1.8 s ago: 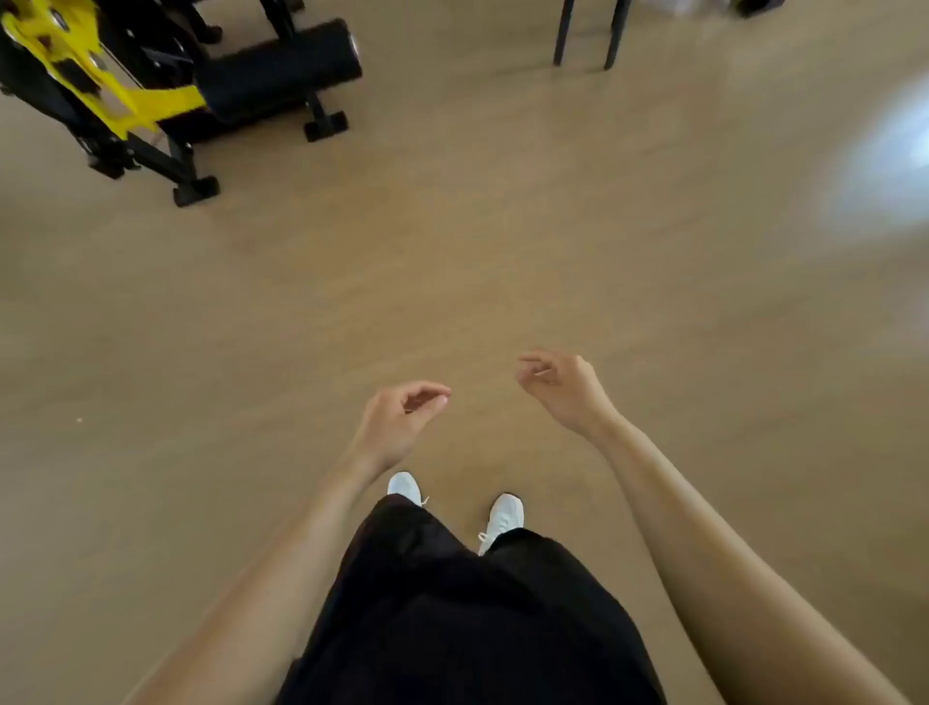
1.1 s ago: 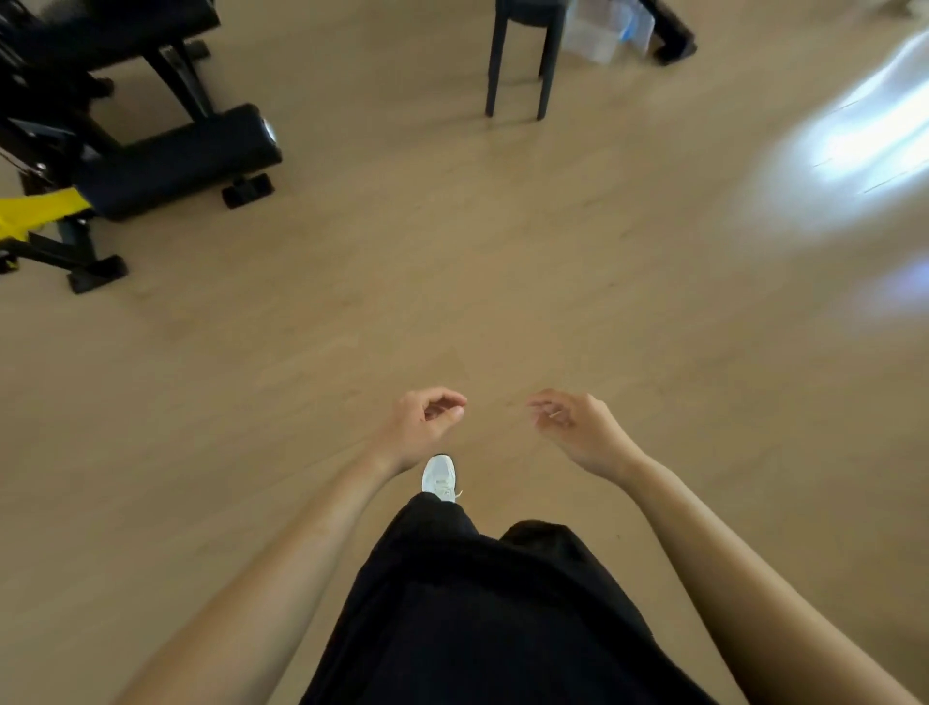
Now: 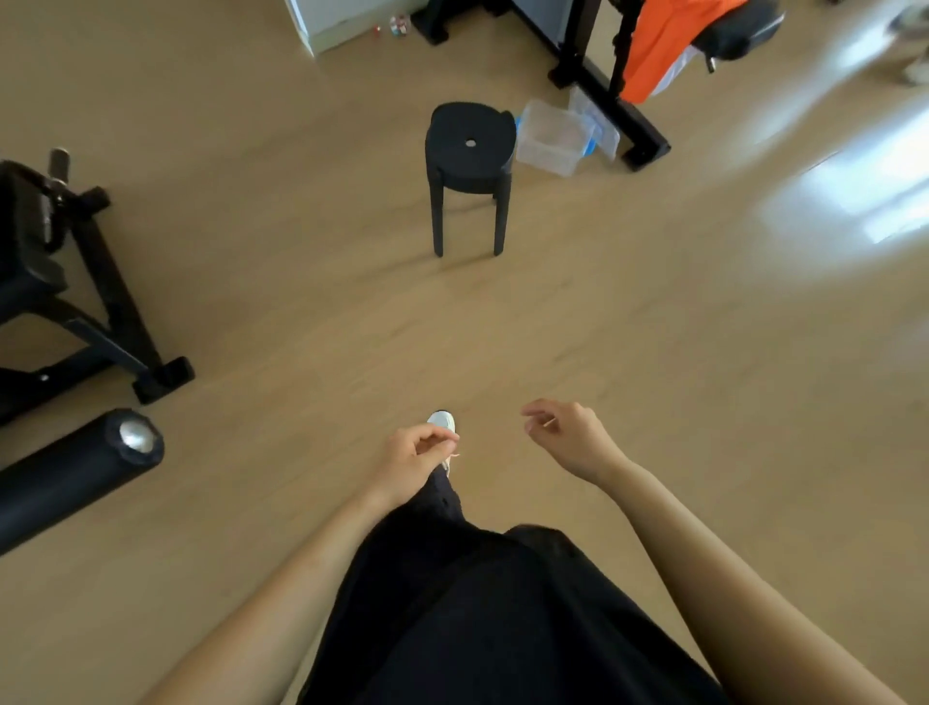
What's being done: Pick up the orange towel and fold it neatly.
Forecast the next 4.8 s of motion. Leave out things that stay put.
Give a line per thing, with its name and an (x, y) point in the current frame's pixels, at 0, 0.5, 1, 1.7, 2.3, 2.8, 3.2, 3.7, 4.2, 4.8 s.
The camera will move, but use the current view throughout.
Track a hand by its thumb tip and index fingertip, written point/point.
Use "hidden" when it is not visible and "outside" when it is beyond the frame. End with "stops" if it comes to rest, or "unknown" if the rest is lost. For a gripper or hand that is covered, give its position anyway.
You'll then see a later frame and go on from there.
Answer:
orange towel: (662, 38) (662, 38) (662, 38) (662, 38) (682, 29) outside outside outside outside (514, 47)
left hand: (449, 447)/(459, 447) (535, 173)/(540, 173) (637, 22)/(641, 26) outside outside outside outside outside outside outside
right hand: (531, 423)/(523, 418) (612, 202)/(602, 198) (698, 37)/(687, 46) outside outside outside outside outside outside outside

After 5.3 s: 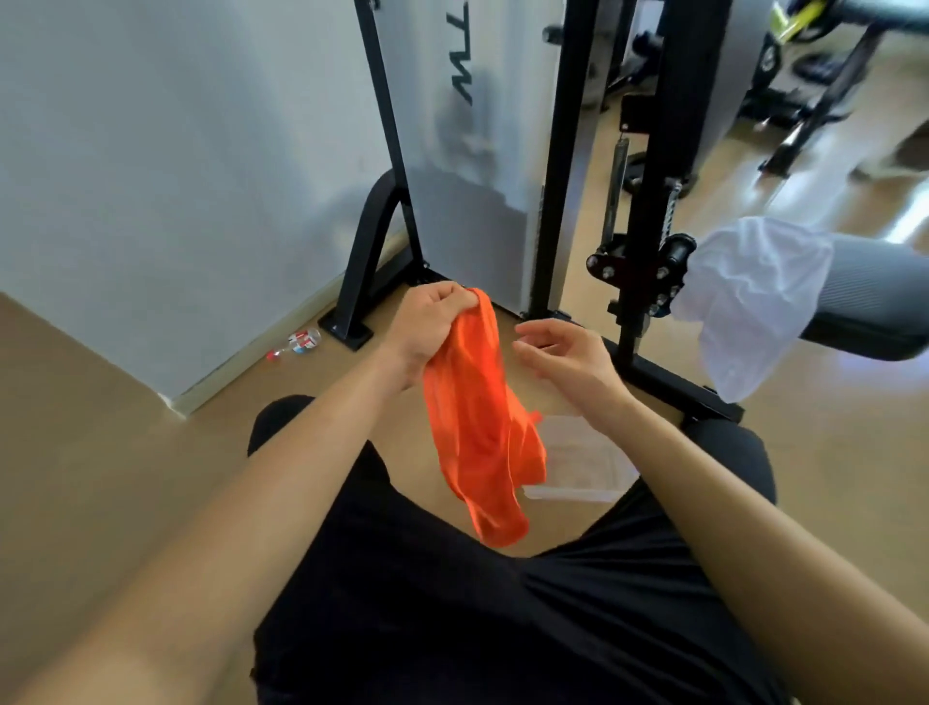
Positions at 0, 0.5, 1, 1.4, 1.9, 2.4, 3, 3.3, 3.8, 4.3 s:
orange towel: (479, 414) (441, 387) (463, 389) (509, 348) (517, 305) (558, 322) (535, 374) (502, 393) (506, 405) (493, 379)
left hand: (475, 298)/(471, 318) (414, 263)/(416, 277) (408, 357)/(400, 350) (423, 398)/(423, 405) (471, 372)/(467, 360) (499, 393)/(501, 386) (403, 357)/(404, 356) (384, 369)/(382, 367) (368, 398)/(372, 384) (364, 318)/(371, 331)
right hand: (514, 346)/(516, 334) (494, 366)/(486, 365) (535, 302)/(521, 299) (587, 233)/(577, 223) (557, 196)/(551, 197) (613, 188)/(600, 189) (656, 310)/(661, 292) (629, 335)/(632, 324) (650, 340)/(643, 336) (646, 327)/(642, 329)

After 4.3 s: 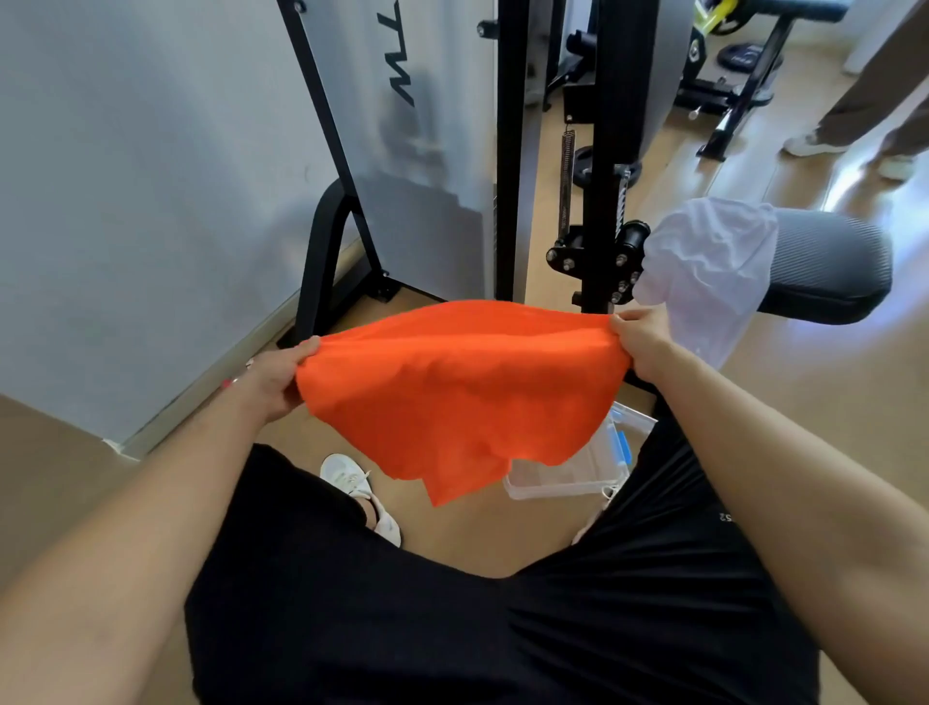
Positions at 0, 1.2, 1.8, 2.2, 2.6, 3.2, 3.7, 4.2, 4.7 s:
orange towel: (464, 385) (453, 457) (474, 427) (470, 391) (389, 346) (420, 386) (423, 438) (452, 416) (439, 403)
left hand: (321, 336)/(331, 348) (425, 404)/(444, 403) (466, 460)/(463, 408) (392, 385)/(395, 386) (308, 277)/(311, 287) (354, 338)/(358, 348) (400, 366)/(434, 371) (438, 398)/(434, 361) (426, 350)/(426, 343)
right hand: (612, 316)/(608, 318) (440, 415)/(440, 390) (491, 364)/(472, 360) (522, 316)/(505, 308) (483, 292)/(474, 289) (470, 325)/(477, 320) (418, 396)/(435, 357) (469, 380)/(454, 360) (474, 376)/(421, 362)

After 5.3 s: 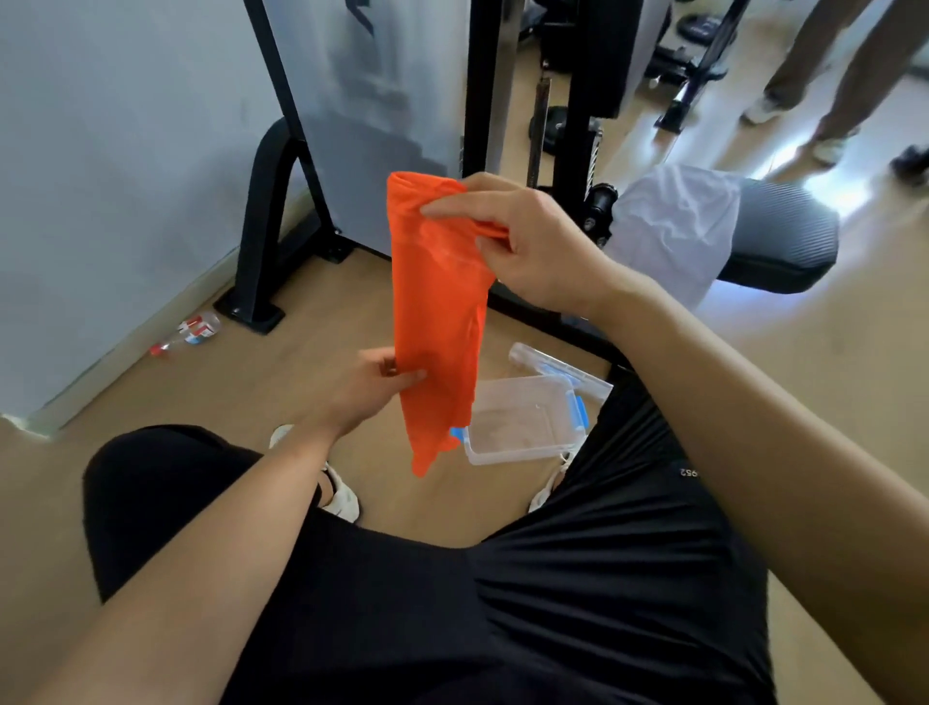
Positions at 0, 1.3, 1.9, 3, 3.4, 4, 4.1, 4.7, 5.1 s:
orange towel: (438, 313) (380, 365) (398, 361) (431, 383) (431, 371) (423, 380) (428, 390) (486, 340) (511, 336)
left hand: (424, 374)/(429, 363) (370, 326)/(378, 322) (370, 325)/(380, 326) (407, 357)/(406, 355) (412, 321)/(404, 318) (404, 333)/(383, 326) (405, 332)/(382, 315) (453, 417)/(446, 392) (442, 412)/(435, 396)
right hand: (498, 243)/(429, 212) (494, 331)/(501, 305) (452, 320)/(434, 307) (440, 358)/(424, 327) (446, 336)/(428, 310) (439, 347)/(408, 307) (443, 340)/(397, 306) (521, 285)/(508, 239) (583, 269)/(581, 236)

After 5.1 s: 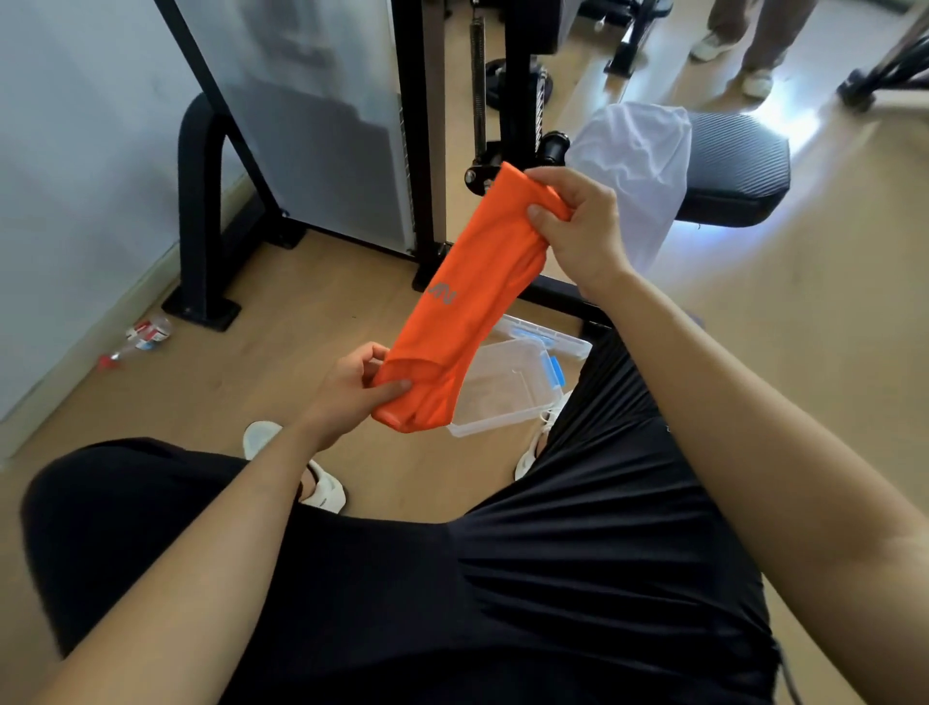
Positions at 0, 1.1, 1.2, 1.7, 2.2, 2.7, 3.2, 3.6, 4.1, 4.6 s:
orange towel: (467, 298) (412, 358) (403, 361) (389, 355) (398, 373) (417, 347) (417, 352) (405, 359) (424, 351) (434, 340)
left hand: (406, 386)/(398, 370) (388, 361)/(379, 351) (390, 354)/(386, 346) (373, 360)/(370, 331) (391, 370)/(400, 343) (388, 348)/(374, 324) (435, 383)/(406, 325) (407, 366)/(394, 337) (403, 336)/(418, 316) (422, 343)/(422, 317)
right hand: (534, 218)/(527, 182) (446, 342)/(429, 310) (427, 361)/(408, 332) (425, 357)/(420, 321) (415, 375)/(418, 352) (434, 330)/(454, 339) (436, 327)/(424, 318) (424, 343)/(422, 282) (451, 341)/(440, 306) (444, 323)/(441, 309)

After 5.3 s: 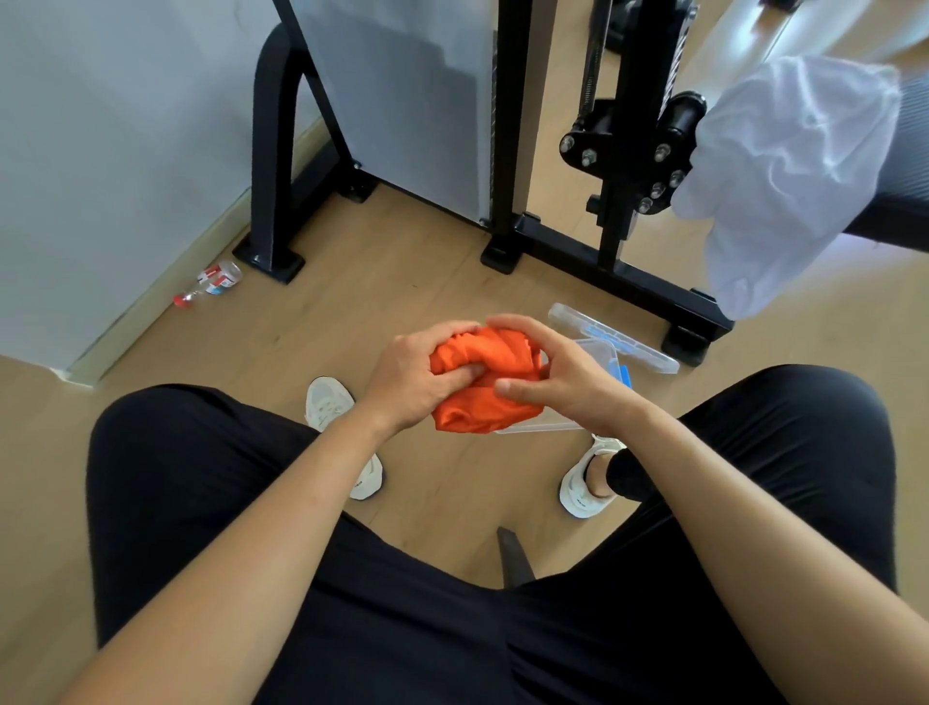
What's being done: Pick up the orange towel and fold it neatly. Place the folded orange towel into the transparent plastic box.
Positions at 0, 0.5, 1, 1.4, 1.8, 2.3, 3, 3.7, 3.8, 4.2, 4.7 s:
orange towel: (486, 379) (505, 354) (497, 374) (497, 376) (508, 367) (503, 370) (529, 355) (510, 395) (500, 393) (477, 384) (469, 369)
transparent plastic box with blue latches: (555, 390) (555, 390) (555, 390) (555, 390) (555, 390) (555, 390) (555, 390) (551, 380) (538, 382) (512, 380) (497, 367)
left hand: (484, 369)/(479, 329) (420, 325)/(423, 328) (445, 346)/(445, 348) (448, 354)/(444, 356) (451, 356)/(443, 345) (509, 392)/(490, 351) (496, 394)/(498, 391) (493, 395)/(477, 372) (481, 393)/(471, 369) (457, 389)/(448, 367) (451, 359)/(437, 353)
right hand: (495, 380)/(490, 320) (523, 337)/(521, 327) (513, 358)/(506, 338) (511, 360)/(506, 338) (522, 357)/(516, 335) (506, 351)/(499, 348) (538, 354)/(545, 326) (521, 391)/(510, 381) (513, 389)/(505, 380) (484, 390)/(490, 377) (525, 348)/(522, 342)

